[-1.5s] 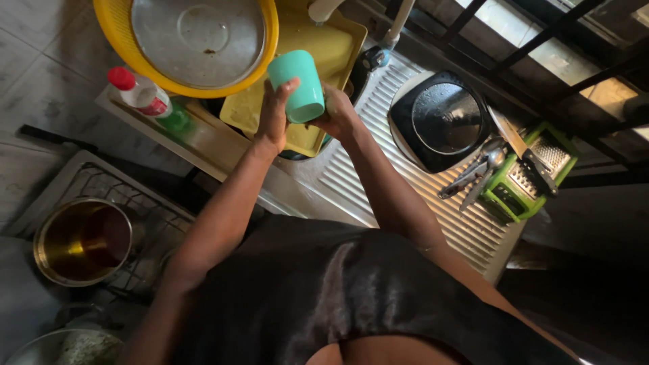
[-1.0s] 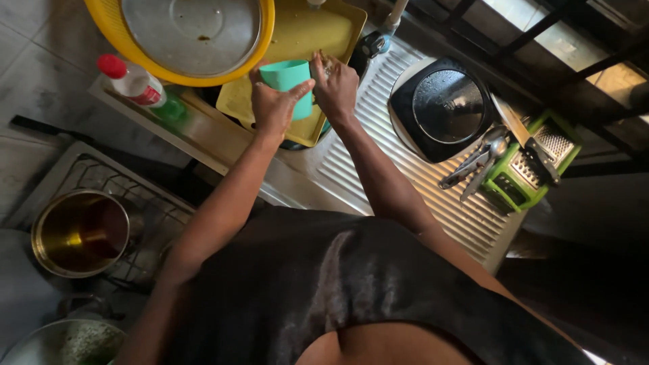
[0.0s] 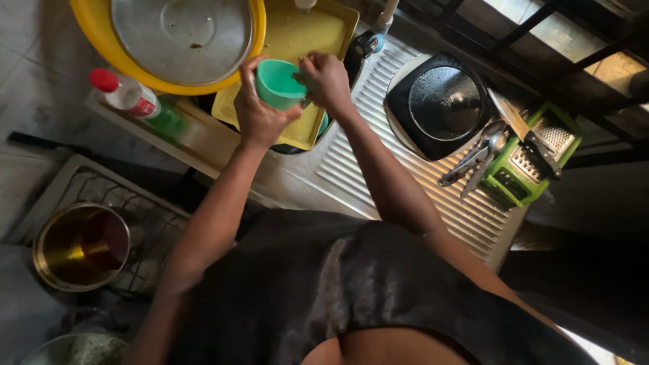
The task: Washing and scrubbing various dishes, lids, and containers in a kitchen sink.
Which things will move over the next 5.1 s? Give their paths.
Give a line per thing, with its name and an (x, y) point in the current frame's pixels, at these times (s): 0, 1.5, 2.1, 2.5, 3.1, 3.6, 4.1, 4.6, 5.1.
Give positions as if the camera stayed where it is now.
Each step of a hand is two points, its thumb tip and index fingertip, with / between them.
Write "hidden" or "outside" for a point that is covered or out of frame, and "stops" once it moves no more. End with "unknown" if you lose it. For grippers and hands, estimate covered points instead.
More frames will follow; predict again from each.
mint green plastic mug: (280, 85) (281, 106) (281, 88) (280, 79) (277, 66) (277, 65) (282, 74) (287, 89) (276, 91)
brownish scrubbing sponge: hidden (282, 61) (309, 46) (306, 62) (303, 95) (312, 86) (319, 71) (301, 51) (302, 61)
left hand: (305, 97)/(265, 57) (273, 79)/(277, 70) (280, 85)/(271, 58) (270, 69)/(256, 51) (292, 72)/(257, 42) (301, 88)/(258, 62) (303, 94)/(254, 62) (276, 92)/(276, 70) (270, 80)/(280, 79)
right hand: (302, 57)/(303, 64) (283, 58)/(292, 52) (315, 39)/(313, 29) (310, 50)/(309, 46) (321, 86)/(301, 75) (307, 83)/(287, 76) (315, 74)/(292, 67) (312, 46)/(294, 46) (291, 53)/(291, 80)

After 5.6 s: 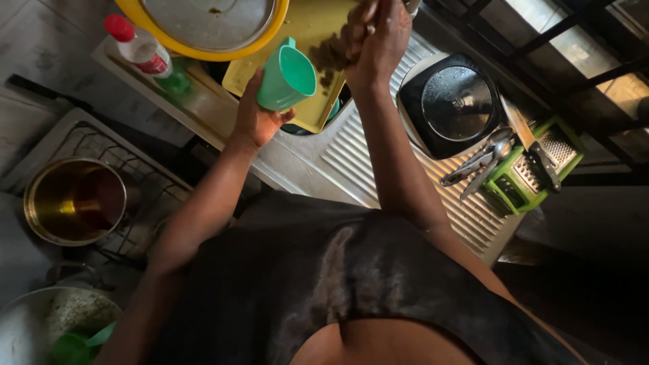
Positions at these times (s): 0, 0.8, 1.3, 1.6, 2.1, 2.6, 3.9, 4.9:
mint green plastic mug: (286, 78) (295, 74) (295, 62) (290, 60) (302, 68) (296, 59) (290, 65) (288, 61)
brownish scrubbing sponge: (329, 57) (316, 78) (313, 78) hidden hidden hidden hidden hidden
left hand: (254, 70)/(277, 70) (280, 55)/(286, 27) (274, 41)/(283, 26) (273, 35)/(278, 39) (291, 50)/(294, 42) (267, 32)/(287, 36) (271, 41)/(280, 34) (269, 37)/(277, 38)
right hand: outside/(369, 20) (288, 95)/(286, 70) (287, 84)/(301, 59) (291, 77)/(300, 62) (294, 97)/(292, 79) (298, 66)/(292, 59) (277, 91)/(276, 70) (285, 95)/(287, 77)

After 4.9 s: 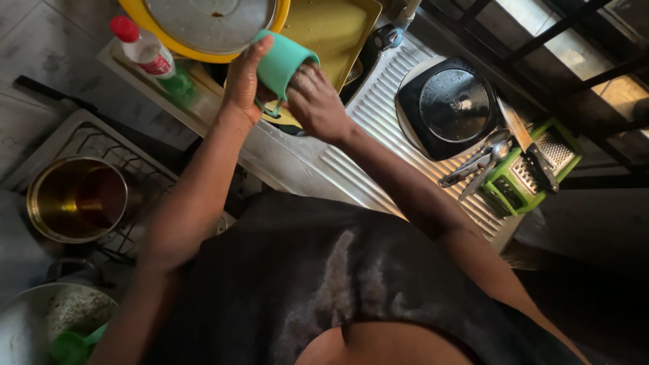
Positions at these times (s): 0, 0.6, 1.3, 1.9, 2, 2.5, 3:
mint green plastic mug: (284, 64) (290, 71) (290, 83) (287, 77) (290, 79) (288, 75) (286, 82)
left hand: (264, 40)/(273, 41) (282, 53)/(278, 49) (282, 70)/(281, 48) (271, 59)/(279, 50) (272, 64)/(274, 47) (262, 47)/(280, 44) (278, 60)/(280, 57)
right hand: (281, 98)/(283, 80) (282, 106)/(281, 82) (288, 92)/(285, 85) (281, 95)/(277, 82) (287, 88)/(279, 78) (279, 106)/(276, 83) (287, 112)/(278, 92)

